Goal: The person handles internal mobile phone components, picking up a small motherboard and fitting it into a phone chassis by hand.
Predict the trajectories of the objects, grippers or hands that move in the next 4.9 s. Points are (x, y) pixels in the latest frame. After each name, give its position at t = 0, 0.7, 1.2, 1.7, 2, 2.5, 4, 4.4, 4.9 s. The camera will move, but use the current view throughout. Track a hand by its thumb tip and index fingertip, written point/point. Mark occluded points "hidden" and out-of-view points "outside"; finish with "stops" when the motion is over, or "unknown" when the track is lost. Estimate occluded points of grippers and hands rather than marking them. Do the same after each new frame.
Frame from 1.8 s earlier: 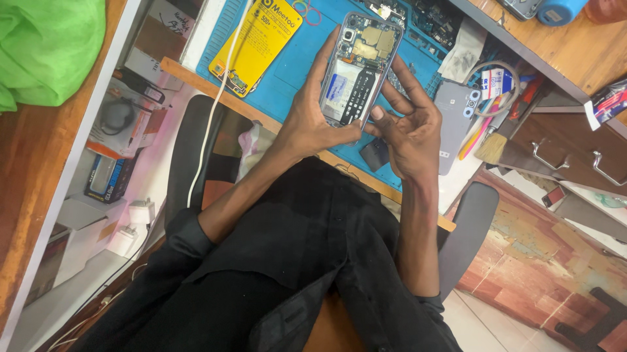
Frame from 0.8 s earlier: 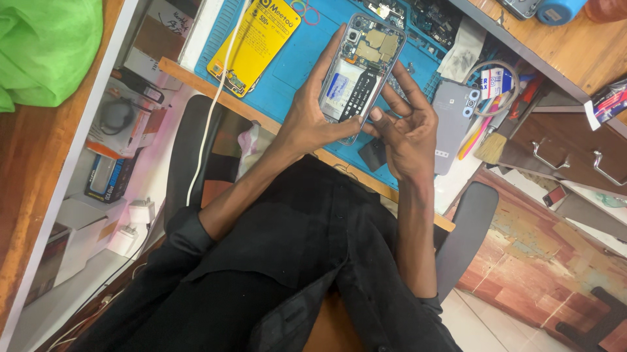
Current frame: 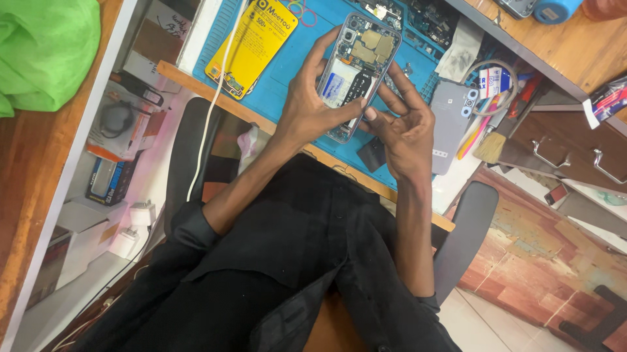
open phone chassis with exposed motherboard and battery: (357, 77) (353, 78) (356, 78) (352, 84) (352, 84) (350, 84) (357, 103) stops
left hand: (365, 106)/(342, 28) (369, 107)/(339, 27) (367, 96)/(341, 26) (368, 95)/(340, 34) (372, 92)/(344, 29) (373, 91)/(346, 31) (390, 83)/(365, 34) (390, 88)/(371, 35) (391, 91)/(368, 38)
right hand: (365, 112)/(391, 64) (364, 113)/(389, 65) (363, 113)/(389, 65) (362, 119)/(385, 70) (361, 118)/(384, 70) (361, 119)/(383, 72) (377, 116)/(394, 76) (377, 118)/(395, 76) (383, 111)/(394, 78)

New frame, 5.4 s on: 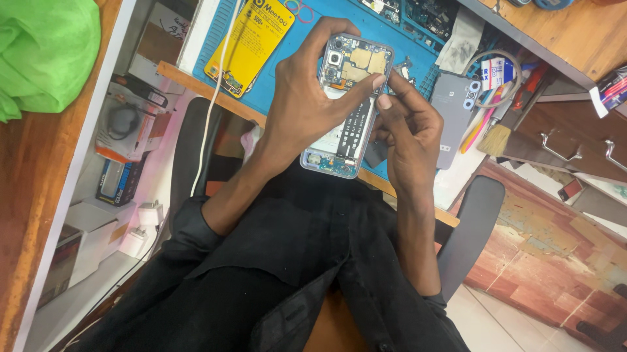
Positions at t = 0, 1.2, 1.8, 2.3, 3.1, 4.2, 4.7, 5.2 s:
left hand: (382, 80)/(356, 34) (368, 91)/(364, 46) (371, 93)/(369, 47) (371, 94)/(367, 52) (373, 89)/(367, 46) (371, 89)/(363, 51) stops
right hand: (381, 100)/(382, 70) (381, 91)/(374, 70) (381, 92)/(375, 69) (378, 95)/(377, 72) (376, 99)/(376, 74) (377, 92)/(376, 71) stops

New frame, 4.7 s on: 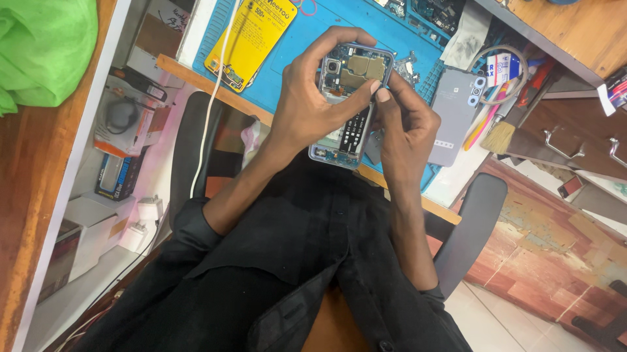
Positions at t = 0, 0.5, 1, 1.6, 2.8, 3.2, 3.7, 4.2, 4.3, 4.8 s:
open phone chassis with exposed motherboard and battery: (351, 107) (352, 106) (353, 106) (352, 106) (359, 115) (356, 116) (358, 115) (360, 115) stops
left hand: (377, 86)/(369, 43) (377, 87)/(368, 48) (376, 90)/(371, 46) (377, 90)/(372, 47) (377, 101)/(376, 62) (376, 101)/(374, 62) (382, 101)/(376, 62) (381, 103)/(379, 65) (380, 103)/(378, 67) (379, 106)/(373, 66)
right hand: (382, 89)/(384, 68) (381, 88)/(381, 68) (384, 90)/(385, 69) (381, 90)/(381, 69) (388, 99)/(396, 73) (385, 101)/(393, 75) (387, 101)/(395, 75) stops

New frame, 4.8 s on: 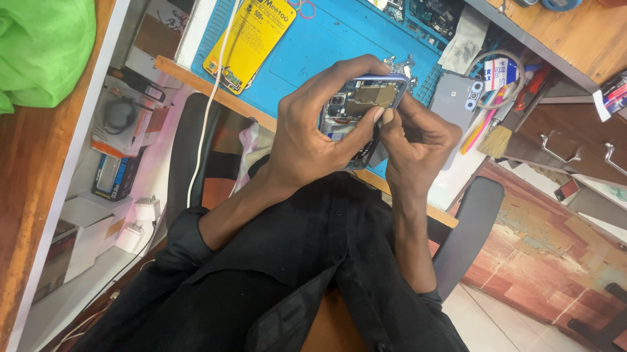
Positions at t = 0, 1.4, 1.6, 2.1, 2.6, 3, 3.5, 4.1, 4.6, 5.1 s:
left hand: (379, 109)/(372, 69) (385, 120)/(376, 69) (386, 119)/(378, 67) (386, 119)/(381, 69) (384, 118)/(379, 70) (384, 122)/(380, 71) (389, 123)/(390, 75) (385, 118)/(383, 72) (383, 102)/(375, 54) (388, 99)/(381, 54)
right hand: (387, 108)/(396, 81) (394, 120)/(416, 88) (394, 119)/(419, 85) (399, 114)/(419, 86) (395, 114)/(416, 84) (398, 117)/(416, 87) (401, 120)/(417, 92) (396, 117)/(413, 85) (399, 106)/(402, 71) (400, 102)/(400, 69)

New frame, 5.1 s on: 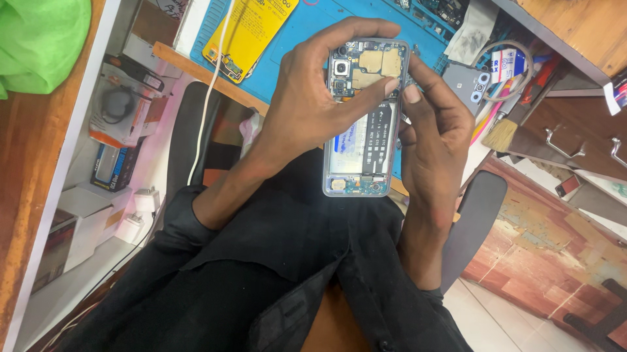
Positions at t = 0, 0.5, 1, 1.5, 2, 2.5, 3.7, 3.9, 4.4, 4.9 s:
open phone chassis with exposed motherboard and battery: (365, 117) (361, 118) (360, 116) (355, 114) (357, 111) (355, 110) (354, 110) stops
left hand: (395, 86)/(389, 38) (386, 77)/(385, 36) (386, 75)/(388, 37) (367, 48)/(384, 37) (368, 50)/(385, 37) (366, 49)/(382, 38) (363, 52)/(381, 38) (363, 51)/(380, 37) (368, 57)/(383, 44) (373, 83)/(370, 16)
right hand: (406, 90)/(407, 57) (394, 85)/(394, 60) (389, 83)/(392, 58) (397, 88)/(390, 64) (376, 94)/(387, 57) (374, 94)/(385, 57) (369, 96)/(379, 59) (369, 98)/(378, 60) (368, 97)/(373, 68) (376, 92)/(379, 61)

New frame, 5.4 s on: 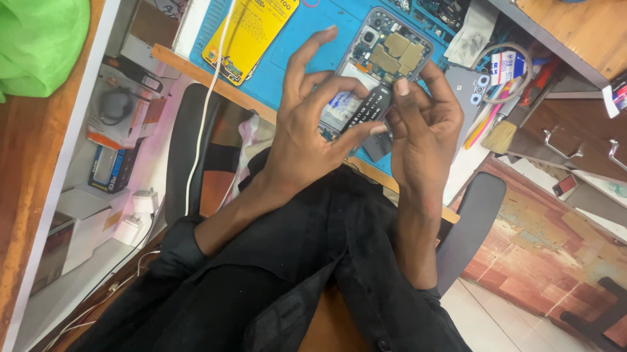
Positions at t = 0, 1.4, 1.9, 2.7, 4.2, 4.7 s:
open phone chassis with exposed motherboard and battery: (371, 85) (372, 88) (368, 95) (362, 107) (371, 107) (371, 109)
left hand: (383, 124)/(361, 93) (371, 111)/(364, 83) (373, 93)/(345, 36) (375, 92)/(353, 27) (360, 102)/(354, 29) (363, 99)/(357, 33)
right hand: (403, 84)/(407, 57) (395, 80)/(407, 48) (386, 81)/(398, 52) (382, 95)/(395, 58) (370, 92)/(404, 40) (368, 93)/(410, 37)

